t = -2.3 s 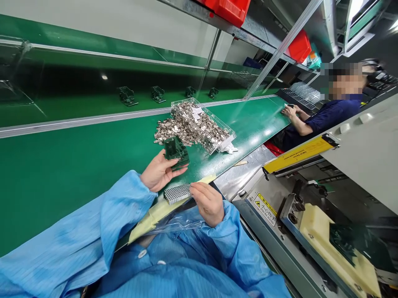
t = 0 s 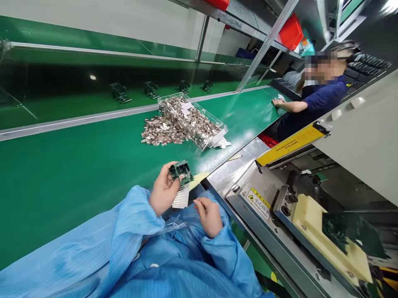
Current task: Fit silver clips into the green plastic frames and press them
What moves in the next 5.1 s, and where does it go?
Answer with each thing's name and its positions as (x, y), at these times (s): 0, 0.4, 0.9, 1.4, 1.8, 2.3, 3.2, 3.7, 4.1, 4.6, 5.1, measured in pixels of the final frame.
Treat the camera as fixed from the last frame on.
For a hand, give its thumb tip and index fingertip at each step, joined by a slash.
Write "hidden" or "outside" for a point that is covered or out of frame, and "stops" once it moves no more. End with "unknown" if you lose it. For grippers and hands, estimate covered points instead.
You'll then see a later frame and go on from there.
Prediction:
green plastic frame: (181, 173) (187, 181) (189, 187) (215, 211) hidden outside (377, 240) stops
green plastic frame: (348, 233) (348, 233) (348, 233) (348, 233) (348, 233) (302, 216) (236, 203) (105, 104) (101, 98) (114, 96) (114, 96)
green plastic frame: hidden hidden hidden hidden hidden hidden hidden hidden hidden outside (72, 155)
ribbed sheet of silver strips: (181, 198) (184, 202) (186, 202) (180, 182) stops
small silver clip: hidden hidden hidden hidden hidden hidden hidden hidden hidden (158, 128) (152, 167)
left hand: (186, 177)/(179, 165) (185, 185)/(185, 170) (186, 190)/(188, 175) (208, 211)/(214, 190) (319, 240)/(325, 212) (324, 243)/(327, 210) (238, 219)/(245, 198) (120, 107)/(104, 95) (110, 100)/(89, 87) outside (88, 160)/(58, 138)
right hand: (194, 199)/(192, 206) (192, 187)/(192, 188) (190, 185)/(191, 191) (213, 226)/(223, 188) outside (377, 258)/outside unknown

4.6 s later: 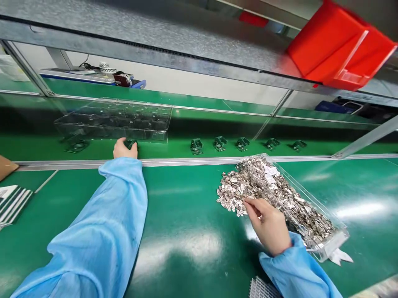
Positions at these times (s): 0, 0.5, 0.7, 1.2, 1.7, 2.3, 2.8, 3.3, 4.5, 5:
green plastic frame: (129, 144) (168, 202) (173, 220) (188, 251) outside outside outside outside outside outside
ribbed sheet of silver strips: (264, 290) (264, 290) (264, 290) (264, 290) (264, 290) (264, 290) (264, 290) outside outside outside
small silver clip: (244, 201) (248, 281) outside outside hidden hidden hidden hidden hidden hidden
left hand: (140, 143)/(126, 136) (176, 211)/(165, 183) (170, 241)/(165, 189) (196, 273)/(192, 236) outside/(219, 293) outside/(217, 297) outside outside outside/(283, 297) outside

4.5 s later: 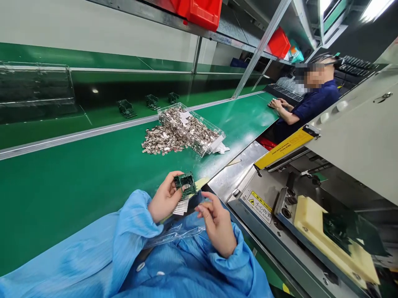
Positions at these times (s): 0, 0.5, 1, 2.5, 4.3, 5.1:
green plastic frame: (348, 233) (348, 233) (348, 233) (372, 236) (138, 127) (108, 111)
green plastic frame: (185, 184) (186, 186) (189, 188) outside hidden hidden
ribbed sheet of silver strips: (182, 206) (183, 207) (185, 208) (181, 189) stops
left hand: (188, 187)/(184, 176) (186, 188)/(185, 177) (186, 190)/(187, 178) (379, 256)/(367, 209) (136, 132)/(131, 120) (13, 116)/outside
right hand: (201, 206)/(198, 198) (196, 193)/(190, 191) (192, 190)/(189, 190) outside (243, 201)/(238, 199) (166, 138)/(167, 140)

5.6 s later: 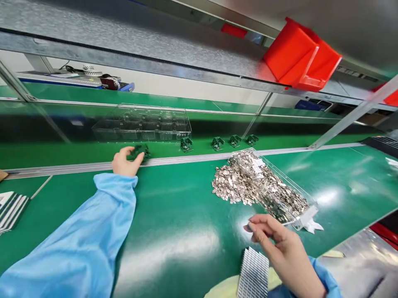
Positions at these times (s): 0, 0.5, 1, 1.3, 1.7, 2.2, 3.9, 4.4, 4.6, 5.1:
green plastic frame: (140, 153) (187, 213) (217, 260) (224, 276) (223, 279) (229, 296) (253, 254) (258, 272) (260, 277) outside
ribbed sheet of silver strips: (254, 273) (254, 273) (254, 273) (254, 273) (254, 273) (254, 273) (251, 288) outside outside (254, 269)
small silver clip: (248, 228) (251, 279) (236, 277) hidden hidden hidden hidden hidden hidden hidden
left hand: (142, 154)/(134, 150) (185, 232)/(180, 194) (229, 291)/(217, 246) outside/(227, 262) (226, 287)/(226, 264) outside/(232, 277) (264, 279)/(254, 246) (260, 285)/(256, 259) (259, 286)/(257, 261) outside
right hand: (250, 227)/(248, 226) (256, 276)/(253, 279) (237, 280)/(235, 283) (236, 287)/(236, 294) (234, 284)/(236, 290) outside outside (270, 289)/(267, 286) (266, 282)/(264, 285) outside

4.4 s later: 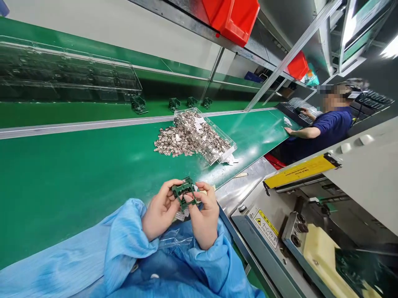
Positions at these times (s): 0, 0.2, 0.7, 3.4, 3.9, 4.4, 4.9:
green plastic frame: (185, 193) (186, 195) (205, 217) hidden hidden hidden hidden
green plastic frame: hidden hidden hidden outside outside (34, 166) (132, 177)
ribbed sheet of silver strips: (182, 214) (182, 214) (186, 196) stops
small silver clip: hidden hidden hidden hidden hidden (196, 148) (189, 183)
left hand: (183, 198)/(182, 184) (182, 199)/(183, 185) (195, 218)/(201, 199) outside unknown
right hand: (189, 197)/(187, 196) (187, 195)/(186, 197) (203, 233)/(214, 197) unknown

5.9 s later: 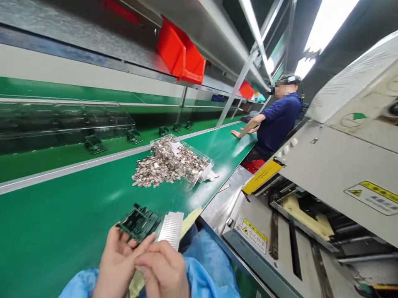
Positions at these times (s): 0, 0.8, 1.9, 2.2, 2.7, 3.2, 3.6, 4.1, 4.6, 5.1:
green plastic frame: (139, 223) (144, 226) (149, 242) (150, 248) (157, 250) (181, 217) (180, 216) (180, 220) (186, 229) (273, 294)
ribbed sheet of silver strips: (171, 230) (171, 230) (171, 230) (171, 230) (171, 230) (175, 245) (174, 244) (175, 245) (178, 252) (209, 237)
small silver clip: (168, 235) (178, 228) (160, 238) hidden hidden hidden hidden hidden hidden hidden
left hand: (155, 236)/(132, 230) (149, 239)/(134, 221) (150, 244)/(148, 230) (151, 249)/(151, 233) (159, 252)/(153, 236) (180, 223)/(178, 208) (180, 222)/(176, 208) (180, 225)/(177, 210) (183, 235)/(181, 219) (249, 284)/(249, 246)
right hand: (142, 266)/(132, 263) (177, 230)/(176, 230) (155, 241)/(159, 241) (156, 246)/(164, 246) (176, 246)/(178, 246) (176, 245)/(170, 262) (174, 251)/(172, 264) (186, 224)/(184, 223) (184, 227)/(191, 229) outside/(278, 271)

